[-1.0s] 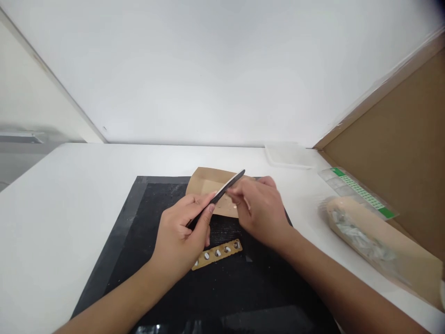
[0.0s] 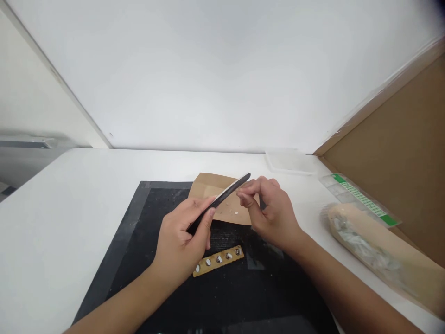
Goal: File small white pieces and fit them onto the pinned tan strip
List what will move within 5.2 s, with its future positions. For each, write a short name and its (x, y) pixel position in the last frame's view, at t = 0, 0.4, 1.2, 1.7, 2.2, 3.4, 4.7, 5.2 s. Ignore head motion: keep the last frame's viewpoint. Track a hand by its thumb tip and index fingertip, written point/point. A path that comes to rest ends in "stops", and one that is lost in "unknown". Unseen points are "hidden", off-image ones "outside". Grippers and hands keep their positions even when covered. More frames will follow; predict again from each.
small translucent white nail tip: (237, 192) (235, 197) (233, 199) (239, 200) (233, 198) (230, 198) (226, 204) (227, 201)
right hand: (241, 193)/(245, 200) (239, 197)/(242, 205) (238, 199)/(241, 207) (243, 200)/(248, 206) (238, 199)/(241, 208) (236, 199)/(238, 209) stops

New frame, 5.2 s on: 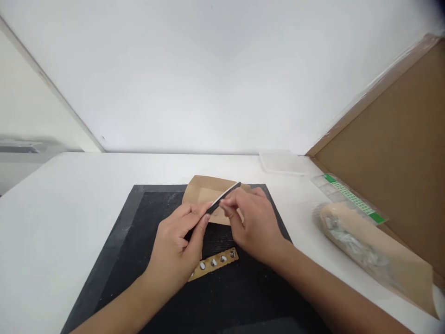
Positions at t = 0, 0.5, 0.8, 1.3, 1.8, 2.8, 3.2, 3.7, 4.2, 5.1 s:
black curved nail file: (213, 207) (212, 206) (212, 205) (180, 185) (161, 187) (166, 198) stops
small translucent white nail tip: (220, 203) (220, 202) (221, 203) (231, 195) (232, 196) (219, 216) (220, 219) (217, 222) stops
left hand: (207, 216)/(219, 203) (205, 215)/(217, 202) (206, 214)/(217, 202) (178, 194)/(179, 182) (160, 191)/(163, 183) (204, 216)/(220, 206) (214, 224)/(220, 216) (212, 221)/(218, 222) (213, 222)/(219, 228) (213, 224)/(216, 234)
right hand: (228, 199)/(231, 210) (229, 199)/(230, 208) (230, 198)/(232, 207) (235, 197)/(235, 199) (234, 200)/(237, 197) (220, 220)/(227, 219) (221, 223)/(227, 224) (223, 226)/(224, 229) (220, 234)/(223, 226) (226, 226)/(226, 229)

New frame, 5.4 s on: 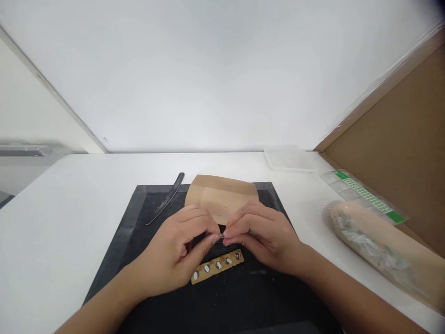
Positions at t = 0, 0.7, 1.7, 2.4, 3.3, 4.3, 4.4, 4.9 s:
small translucent white nail tip: (222, 236) (227, 231) (225, 227) (225, 220) (225, 232) (231, 221) (231, 222) (245, 241)
left hand: (216, 233)/(221, 243) (203, 214)/(208, 219) (198, 205)/(205, 197) (208, 214)/(215, 214) (218, 232)/(223, 234) (200, 208)/(211, 205) (194, 207)/(209, 202) (232, 268)/(237, 256)
right hand: (226, 238)/(227, 240) (230, 236)/(234, 234) (227, 227)/(229, 226) (226, 222)/(231, 222) (226, 235)/(231, 233) (235, 223)/(245, 228) (236, 223)/(247, 229) (249, 244)/(261, 246)

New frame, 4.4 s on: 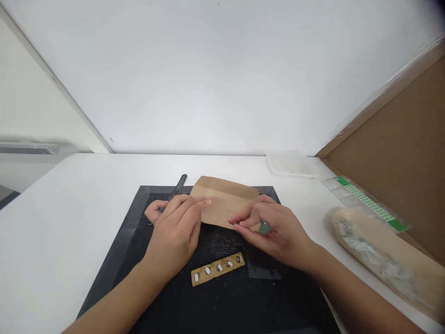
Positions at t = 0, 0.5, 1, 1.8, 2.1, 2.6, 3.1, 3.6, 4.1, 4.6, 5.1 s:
small translucent white nail tip: (233, 225) (247, 244) (244, 261) (236, 258) stops
left hand: (197, 209)/(211, 204) (233, 270)/(238, 259) (232, 265)/(225, 269) (231, 262)/(222, 268) (231, 262)/(222, 269) (231, 263)/(223, 269) (232, 269)/(221, 272) (232, 272)/(222, 271) (233, 271)/(222, 269) (233, 274)/(223, 269) (231, 264)/(226, 266)
right hand: (238, 226)/(248, 232) (251, 247)/(262, 250) (244, 272)/(255, 266) (238, 264)/(246, 263) (237, 266)/(247, 263) (239, 259)/(250, 266) (239, 258)/(248, 269) (240, 257)/(249, 268) (238, 256)/(252, 267) (240, 260)/(244, 263) (240, 268)/(242, 257)

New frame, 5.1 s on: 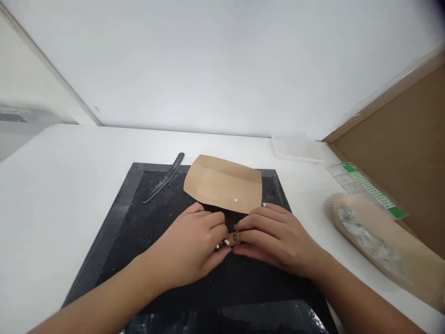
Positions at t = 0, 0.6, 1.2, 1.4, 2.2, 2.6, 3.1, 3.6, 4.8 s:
small translucent white nail tip: (237, 238) (239, 237) (253, 244) (254, 246) (254, 242) (252, 241) (251, 240) (249, 244) (241, 239)
dark decorated nail tip: (235, 238) (235, 238) (243, 249) (244, 253) (244, 248) (243, 246) (246, 244) (245, 243) (236, 238)
left hand: (229, 244)/(224, 245) (229, 245)/(223, 245) (240, 255)/(239, 245) (242, 256)/(245, 251) (239, 252)/(252, 250) (237, 249)/(251, 245) (237, 248)/(249, 244) (240, 245)/(245, 240) (230, 244)/(225, 245)
right hand: (239, 248)/(241, 238) (241, 243)/(244, 239) (251, 255)/(263, 249) (251, 261)/(264, 254) (249, 256)/(261, 247) (250, 254)/(260, 247) (251, 252)/(260, 249) (249, 255)/(259, 255) (245, 245)/(252, 249)

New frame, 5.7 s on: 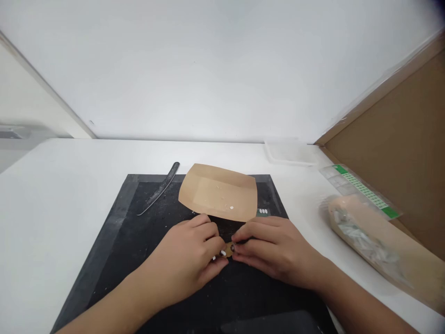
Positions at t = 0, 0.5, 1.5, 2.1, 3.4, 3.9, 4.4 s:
white decorated nail tip: hidden hidden hidden (189, 266) (189, 269) (207, 247) (238, 255)
left hand: (226, 257)/(220, 257) (225, 254)/(219, 256) (225, 255)/(219, 256) (211, 231)/(195, 241) (192, 273)/(198, 277) (211, 256)/(208, 250) (233, 246)/(229, 241)
right hand: (237, 256)/(240, 253) (235, 251)/(248, 262) (236, 252)/(249, 256) (238, 253)/(239, 253) (237, 251)/(232, 250) (239, 259)/(232, 249) (233, 262)/(238, 254)

